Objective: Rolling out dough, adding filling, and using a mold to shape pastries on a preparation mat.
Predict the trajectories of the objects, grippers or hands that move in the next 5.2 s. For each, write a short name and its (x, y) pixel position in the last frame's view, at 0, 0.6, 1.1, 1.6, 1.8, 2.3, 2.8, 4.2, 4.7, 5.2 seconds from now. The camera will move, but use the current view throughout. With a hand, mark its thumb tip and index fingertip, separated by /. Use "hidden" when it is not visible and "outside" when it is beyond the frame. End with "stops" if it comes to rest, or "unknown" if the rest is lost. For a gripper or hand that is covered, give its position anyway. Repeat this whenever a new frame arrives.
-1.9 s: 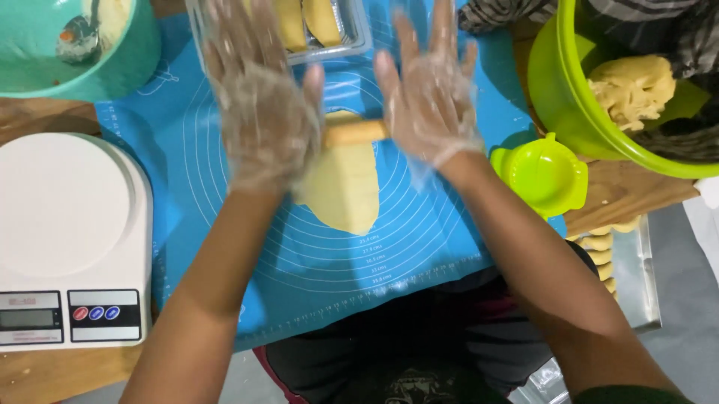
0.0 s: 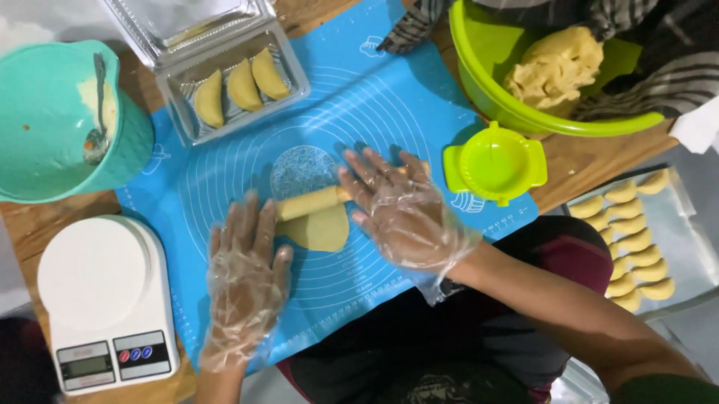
wooden rolling pin: (328, 198) (312, 154) (320, 127) (439, 151) (446, 174) (418, 180) (400, 202) (400, 202) (370, 182) (293, 267)
flat dough sheet: (315, 220) (315, 220) (315, 220) (318, 204) (318, 202) (328, 216) (319, 247) (331, 220) (323, 220) (323, 220)
left hand: (287, 245)/(269, 198) (264, 194)/(239, 154) (263, 188)/(234, 159) (308, 161)/(297, 143) (301, 159)/(296, 161) (276, 188)/(296, 198) (287, 234)/(289, 228) (333, 259)/(315, 221) (294, 293)/(302, 268) (281, 237)/(241, 204)
right hand: (353, 207)/(337, 161) (330, 160)/(334, 126) (373, 132)/(348, 127) (489, 200)/(454, 173) (486, 220)/(467, 185) (436, 189)/(443, 186) (343, 263)/(333, 226) (351, 177)/(351, 165) (383, 187)/(383, 173) (333, 236)/(332, 175)

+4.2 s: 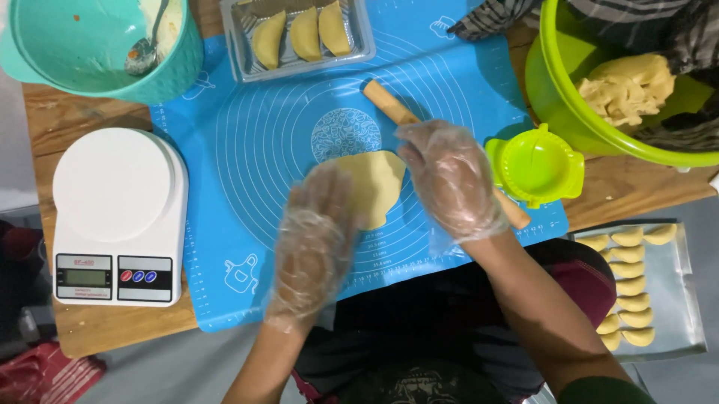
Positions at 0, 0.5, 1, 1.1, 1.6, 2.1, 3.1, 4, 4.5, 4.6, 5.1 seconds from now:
wooden rolling pin: (407, 119) (430, 151) (359, 208) (366, 207) (363, 181) (359, 165) (360, 148) (365, 134) (364, 152) stops
left hand: (362, 225)/(352, 183) (328, 243)/(340, 221) (320, 188)/(293, 143) (320, 184)/(299, 135) (321, 133)/(288, 85) (303, 106)/(266, 59) (289, 80)/(251, 52) (283, 66)/(242, 41) (296, 89)/(253, 54) (299, 95)/(255, 57) (310, 92)/(270, 52)
right hand: (396, 149)/(398, 136) (428, 165)/(431, 151) (383, 195)/(389, 137) (395, 171)/(408, 117) (379, 125)/(392, 74) (380, 90)/(394, 58) (392, 62)/(411, 27) (401, 50)/(416, 21) (399, 62)/(414, 25) (402, 69)/(413, 35) (378, 103)/(391, 53)

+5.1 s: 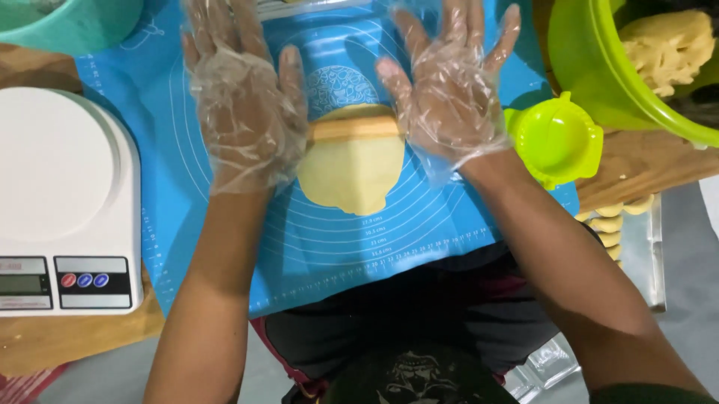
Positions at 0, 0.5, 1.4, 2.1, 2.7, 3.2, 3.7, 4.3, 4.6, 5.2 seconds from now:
wooden rolling pin: (355, 128) (348, 112) (347, 105) (353, 94) (371, 158) (364, 151) (379, 184) (387, 214) (391, 221) (361, 141)
left hand: (289, 45)/outside (268, 5)/outside (270, 1)/outside outside (291, 118)/(235, 54) (300, 73)/(234, 10) (311, 156)/(278, 97) (326, 220)/(286, 177) (328, 217)/(290, 168) (283, 65)/(226, 1)
right hand: (376, 63)/outside (383, 15)/outside outside outside (424, 100)/(485, 14) (392, 37)/outside (485, 99)/(466, 20) (464, 157)/(468, 95) (444, 176)/(455, 124) (396, 28)/outside

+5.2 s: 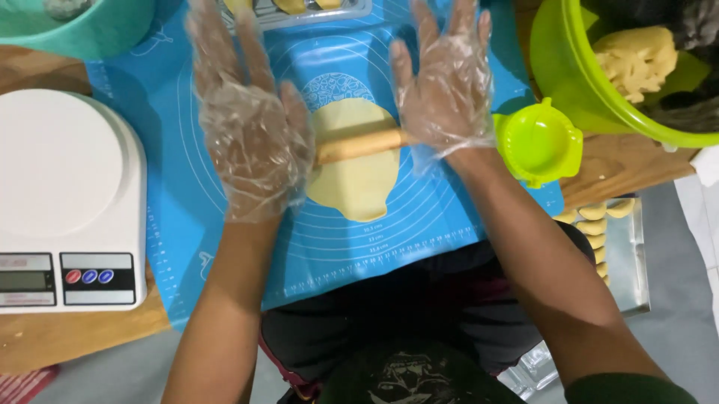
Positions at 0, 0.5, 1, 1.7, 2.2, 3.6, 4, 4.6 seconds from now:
wooden rolling pin: (361, 145) (355, 145) (356, 132) (359, 149) (352, 109) (369, 155) (366, 155) (367, 112)
left hand: (289, 74)/(238, 15) (295, 91)/(243, 30) (290, 75)/(242, 13) (298, 110)/(252, 50) (284, 60)/(269, 38) (322, 85)/(287, 18) (306, 98)/(265, 34) (311, 28)/outside
right hand: (394, 40)/outside (389, 42)/outside (384, 21)/outside (385, 63)/(393, 36) unknown

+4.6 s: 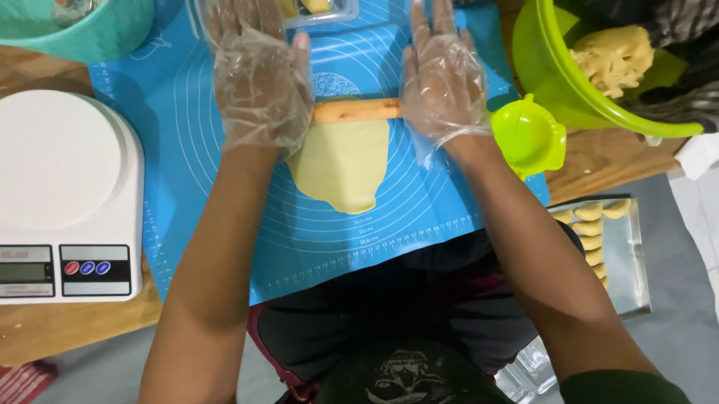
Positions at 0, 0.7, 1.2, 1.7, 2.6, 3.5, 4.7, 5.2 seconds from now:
wooden rolling pin: (357, 110) (353, 92) (360, 129) (367, 149) (372, 179) (387, 211) (496, 14) outside
left hand: (302, 31)/outside (290, 10)/outside (252, 94)/(249, 34) (303, 57)/outside (330, 142)/(296, 83) (328, 201)/(311, 157) (335, 142)/(332, 114) (335, 108)/(320, 108)
right hand: (405, 48)/outside (405, 18)/outside (401, 72)/(412, 22) (410, 60)/(426, 5) (405, 114)/(407, 60) (425, 153)/(423, 110) (490, 118)/(504, 58) (457, 35)/outside

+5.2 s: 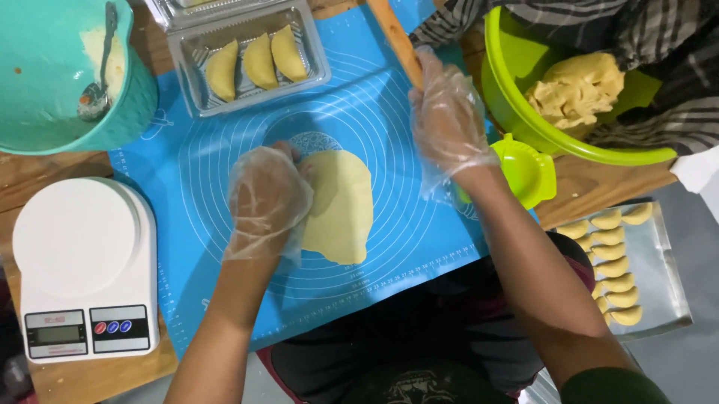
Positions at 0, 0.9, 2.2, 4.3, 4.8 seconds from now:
flat dough sheet: (334, 206) (330, 208) (384, 273) (339, 348) (296, 282)
left hand: (313, 163)/(302, 163) (305, 165)/(302, 169) (327, 258)/(337, 241) outside/(335, 376) (265, 312)/(275, 280)
right hand: (419, 86)/(420, 50) (342, 167)/(317, 114) (434, 281)/(417, 275) (332, 382)/(301, 319) (336, 280)/(335, 273)

